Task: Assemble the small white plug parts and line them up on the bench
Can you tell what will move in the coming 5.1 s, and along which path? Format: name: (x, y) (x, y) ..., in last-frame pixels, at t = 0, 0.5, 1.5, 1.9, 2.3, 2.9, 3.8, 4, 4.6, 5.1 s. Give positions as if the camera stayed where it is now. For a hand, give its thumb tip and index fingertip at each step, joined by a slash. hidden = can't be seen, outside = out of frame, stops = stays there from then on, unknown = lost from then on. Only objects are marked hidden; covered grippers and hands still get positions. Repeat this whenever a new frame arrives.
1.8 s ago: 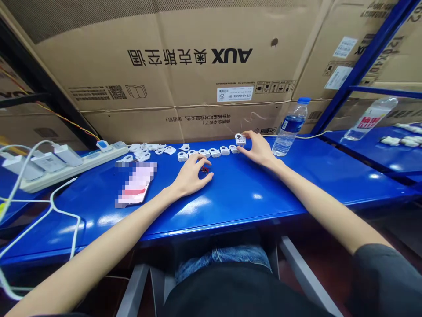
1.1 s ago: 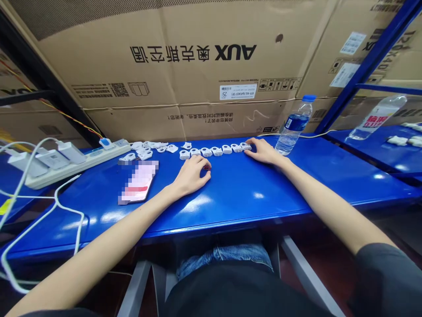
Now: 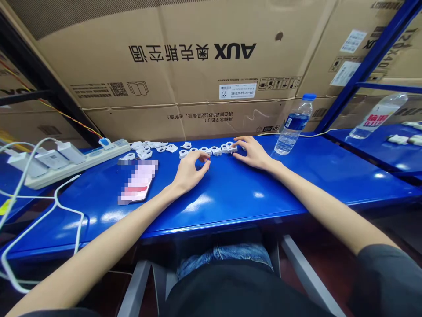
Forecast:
small white plug part: (231, 147) (215, 156) (213, 158) (213, 157) (214, 155) (237, 146) hidden hidden hidden (235, 146)
small white plug part: (224, 149) (224, 149) (224, 149) (224, 149) (224, 149) (224, 149) (224, 149) (226, 149) (220, 148) (216, 157)
left hand: (209, 161)/(210, 159) (209, 159)/(210, 158) (210, 157)/(208, 158) (208, 159)/(207, 158) (206, 160)/(206, 158) (211, 168)/(210, 167) (205, 169)/(207, 168) (206, 170)/(207, 168) (206, 166)/(208, 167) (204, 160)/(206, 160)
right hand: (234, 154)/(232, 148) (221, 165)/(214, 158) (217, 168)/(213, 160) (218, 166)/(214, 158) (219, 163)/(216, 156) (239, 150)/(238, 146) (228, 156)/(227, 148) (228, 156)/(226, 150) (226, 157)/(222, 151) (221, 167)/(217, 160)

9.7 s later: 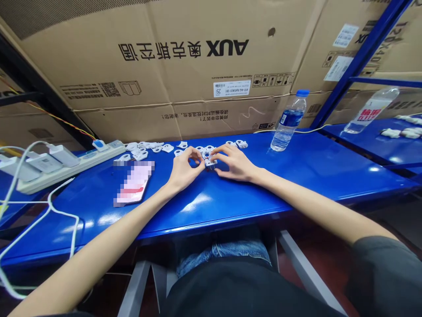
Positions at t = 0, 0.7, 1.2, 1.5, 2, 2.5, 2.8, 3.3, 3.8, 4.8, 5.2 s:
small white plug part: (210, 159) (210, 159) (210, 160) (209, 160) (209, 159) (209, 158) (218, 143) (222, 147) stops
small white plug part: (210, 148) (210, 148) (210, 148) (210, 148) (210, 148) (210, 148) (210, 148) (210, 148) (211, 149) (213, 163) (211, 160)
left hand: (205, 161)/(202, 159) (208, 162)/(201, 161) (207, 163)/(200, 158) (207, 162)/(201, 157) (208, 161)/(206, 156) (208, 159)/(206, 156) (206, 163)/(206, 160) (206, 169)/(207, 169) (204, 167)/(205, 168) (209, 162)/(206, 161) (208, 160)/(204, 159)
right hand: (216, 168)/(210, 162) (217, 167)/(211, 162) (218, 167)/(211, 163) (218, 166)/(211, 163) (217, 167)/(211, 163) (217, 166)/(211, 162) (224, 154)/(220, 147) (226, 152)/(223, 147) (217, 158)/(213, 150) (218, 168)/(216, 163) (218, 166)/(212, 161)

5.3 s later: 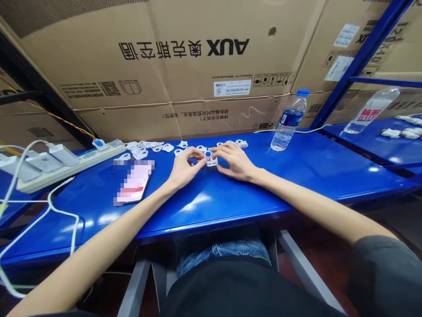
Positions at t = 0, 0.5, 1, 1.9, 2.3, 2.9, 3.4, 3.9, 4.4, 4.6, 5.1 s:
small white plug part: (211, 158) (209, 158) (210, 158) (212, 149) (212, 148) hidden hidden (211, 147) (211, 147) hidden hidden
small white plug part: (201, 149) (201, 149) (201, 149) (201, 149) (201, 149) (199, 150) (202, 159) (206, 159) (205, 159) (204, 149) (204, 147)
left hand: (208, 159)/(203, 158) (206, 159)/(203, 155) (207, 159)/(205, 157) (196, 167)/(199, 164) (196, 165)/(199, 164) (197, 166)/(197, 164) (197, 165)/(198, 163) (198, 164)/(201, 162) (204, 171)/(203, 169) stops
right hand: (218, 165)/(211, 161) (217, 164)/(212, 162) (218, 162)/(213, 159) (216, 150)/(216, 148) (217, 150)/(216, 148) (206, 158)/(200, 153) (205, 164)/(202, 161) (206, 165)/(204, 153) (207, 162)/(207, 159) (209, 157)/(207, 153) (211, 151)/(209, 149)

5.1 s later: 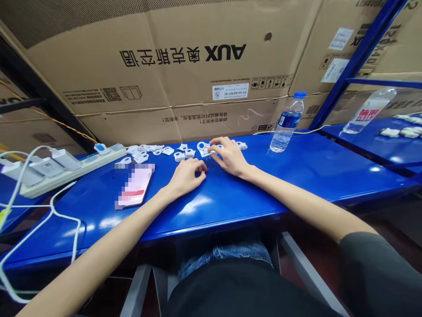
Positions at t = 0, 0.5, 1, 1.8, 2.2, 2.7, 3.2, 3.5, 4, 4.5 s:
small white plug part: (189, 153) (189, 153) (189, 153) (189, 153) (189, 153) (189, 153) (190, 155) (190, 155) (194, 153) (205, 157)
left hand: (203, 172)/(206, 173) (200, 161)/(202, 161) (197, 157)/(198, 153) (197, 157)/(199, 158) (192, 157)/(195, 153) (187, 161)/(192, 157) (188, 161)/(190, 160) (187, 160)/(190, 159) (191, 157)/(192, 156) (202, 163)/(203, 162)
right hand: (211, 153)/(208, 152) (211, 155)/(208, 153) (209, 157)/(206, 155) (207, 159)/(205, 157) (208, 156)/(206, 153) (203, 153)/(203, 151) (203, 155)/(203, 154) (203, 154)/(203, 154) (204, 154)/(201, 147) (209, 164)/(203, 151)

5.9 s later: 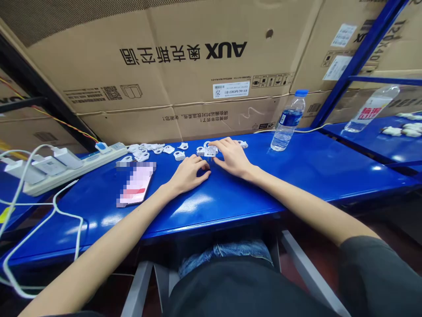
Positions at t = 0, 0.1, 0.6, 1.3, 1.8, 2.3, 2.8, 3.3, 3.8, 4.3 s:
small white plug part: (210, 150) (210, 150) (209, 153) (205, 156) (204, 153) (204, 151) (204, 151) (193, 147) (189, 153) (189, 153)
left hand: (209, 172)/(209, 171) (207, 170)/(207, 171) (205, 158)/(204, 157) (202, 154)/(201, 153) (200, 151)/(198, 151) (199, 152)/(195, 152) (199, 159)/(202, 154) (190, 153)/(191, 150) (187, 155)/(186, 153) (183, 154)/(179, 150)

